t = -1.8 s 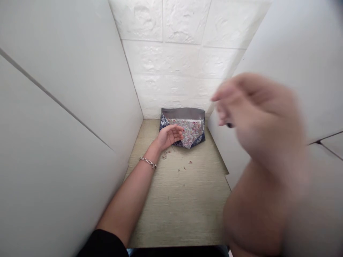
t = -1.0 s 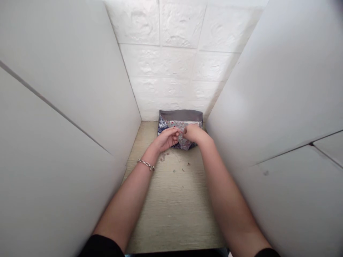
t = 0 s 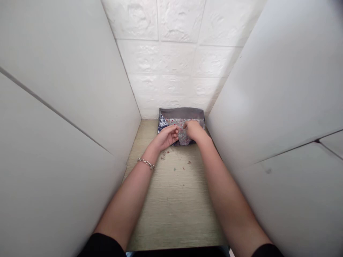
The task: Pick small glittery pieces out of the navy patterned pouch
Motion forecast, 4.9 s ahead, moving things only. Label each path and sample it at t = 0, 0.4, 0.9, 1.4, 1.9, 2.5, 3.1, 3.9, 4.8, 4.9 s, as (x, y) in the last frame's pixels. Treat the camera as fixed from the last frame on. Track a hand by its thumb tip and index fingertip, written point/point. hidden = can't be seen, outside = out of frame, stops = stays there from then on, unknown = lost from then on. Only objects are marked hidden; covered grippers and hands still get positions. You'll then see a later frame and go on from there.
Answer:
sewing needle with thread: hidden hidden hidden (187, 82) (193, 77) hidden hidden (190, 107) hidden hidden
left hand: (178, 127)/(177, 129) (175, 127)/(175, 128) (174, 126)/(175, 127) (174, 127)/(174, 128) (171, 127)/(170, 128) (164, 125)/(161, 128) stops
right hand: (188, 129)/(183, 128) (183, 133)/(181, 133) (184, 124)/(184, 126) (197, 69)/(195, 78) (199, 73)/(196, 82) (173, 137)/(171, 133) (188, 127)/(182, 127) (196, 105)/(190, 107) (188, 121)/(181, 117) (188, 124)/(181, 122)

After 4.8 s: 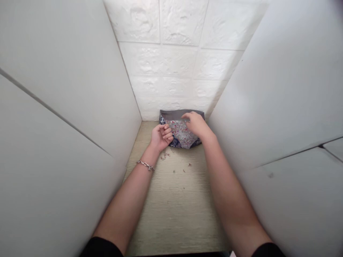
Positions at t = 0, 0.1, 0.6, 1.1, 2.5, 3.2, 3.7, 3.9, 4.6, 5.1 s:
sewing needle with thread: hidden hidden hidden hidden (169, 122) (171, 124) (167, 117) (165, 113) (157, 97) (76, 26)
left hand: (166, 127)/(164, 129) (167, 127)/(164, 129) (167, 126)/(165, 128) (167, 124)/(166, 125) (167, 124)/(168, 126) (169, 126)/(171, 128) (168, 125)/(169, 127) (166, 124)/(166, 126) (154, 102)/(157, 102) (88, 47)/(83, 44)
right hand: (189, 123)/(182, 119) (189, 126)/(182, 124) (192, 129)/(191, 129) (189, 109)/(187, 113) (183, 111)/(181, 115) (185, 107)/(185, 101) (192, 118)/(184, 111) (194, 119)/(187, 114) (181, 128)/(173, 128) (174, 147)/(177, 142)

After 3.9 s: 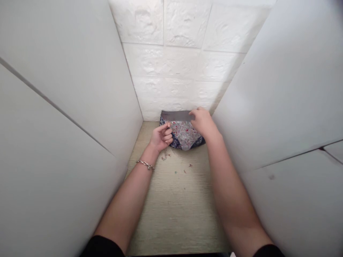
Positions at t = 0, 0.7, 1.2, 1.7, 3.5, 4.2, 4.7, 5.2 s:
sewing needle with thread: (167, 114) (160, 97) (89, 28) hidden (168, 105) hidden hidden (182, 104)
left hand: (168, 125)/(168, 127) (156, 102)/(160, 102) (98, 48)/(95, 46) (177, 98)/(175, 101) (169, 107)/(166, 108) (169, 111)/(164, 112) (169, 107)/(169, 108) (184, 110)/(180, 114)
right hand: (196, 120)/(188, 115) (183, 129)/(175, 129) (175, 147)/(178, 142) (184, 127)/(184, 131) (225, 84)/(206, 105) (216, 48)/(212, 49) (188, 94)/(184, 98) (182, 107)/(176, 112)

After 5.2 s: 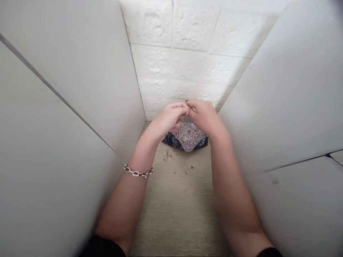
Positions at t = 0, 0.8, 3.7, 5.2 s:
sewing needle with thread: (187, 106) (145, 83) (160, 85) hidden
left hand: (189, 111)/(186, 115) (148, 89)/(153, 91) (166, 95)/(168, 102) (168, 116)/(170, 122)
right hand: (187, 108)/(180, 113) (208, 100)/(200, 116) (210, 90)/(202, 101) unknown

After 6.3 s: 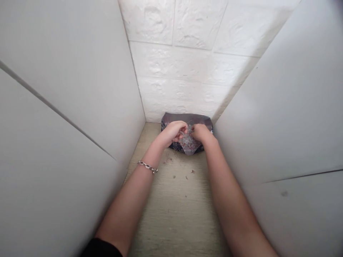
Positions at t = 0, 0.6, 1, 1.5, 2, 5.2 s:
sewing needle with thread: hidden hidden hidden (192, 124) (189, 116) hidden
left hand: (188, 127)/(187, 130) (182, 129)/(181, 132) (181, 127)/(182, 129) (189, 125)/(191, 126) (193, 118)/(195, 123) (196, 132)/(196, 134)
right hand: (194, 133)/(192, 131) (190, 125)/(188, 127) (195, 122)/(195, 123) (194, 120)/(193, 118) (190, 115)/(188, 119) unknown

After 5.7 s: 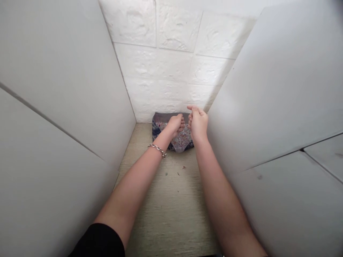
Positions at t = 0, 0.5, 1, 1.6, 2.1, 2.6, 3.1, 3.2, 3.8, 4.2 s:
left hand: (184, 116)/(183, 120) (176, 120)/(177, 119) (174, 121)/(176, 125) (175, 126)/(173, 131) (174, 125)/(172, 131) (174, 125)/(174, 131) (175, 125)/(173, 131) (175, 126)/(173, 131) (175, 123)/(170, 130) (172, 123)/(166, 129)

